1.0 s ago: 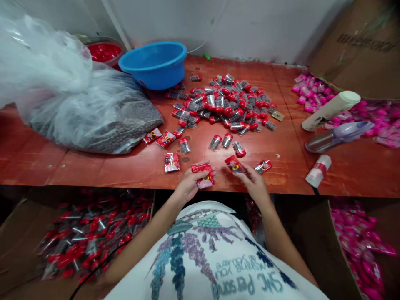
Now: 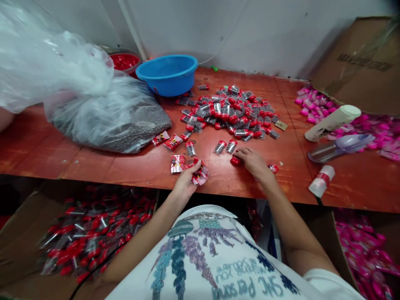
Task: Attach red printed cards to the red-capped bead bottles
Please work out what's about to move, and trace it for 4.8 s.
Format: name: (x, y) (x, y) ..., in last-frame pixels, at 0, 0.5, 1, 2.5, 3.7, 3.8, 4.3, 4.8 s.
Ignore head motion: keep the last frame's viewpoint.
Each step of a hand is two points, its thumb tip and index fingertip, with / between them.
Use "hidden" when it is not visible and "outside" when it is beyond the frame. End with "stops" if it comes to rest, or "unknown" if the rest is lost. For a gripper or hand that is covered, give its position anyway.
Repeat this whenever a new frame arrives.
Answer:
stack of red printed cards: (199, 173) (196, 170) (196, 165) (203, 169) (198, 168) (195, 167) (184, 167) (193, 165)
red-capped bead bottle: (236, 160) (211, 169) (210, 172) (212, 171) (249, 172) stops
red-capped bead bottle: (220, 148) (220, 148) (220, 148) (220, 148) (220, 148) (220, 148) (210, 165) (211, 169)
left hand: (201, 162)/(199, 164) (197, 158)/(195, 159) (204, 162)/(199, 161) (213, 174)/(209, 168) (206, 168)/(202, 162) (201, 165)/(196, 161) (192, 158)/(189, 160) (199, 158)/(195, 157)
right hand: (240, 157)/(233, 154) (214, 176)/(209, 169) (213, 176)/(208, 168) (211, 180)/(212, 164) (210, 168)/(205, 161) (210, 158)/(208, 153) (211, 170)/(208, 157) (214, 177)/(214, 162)

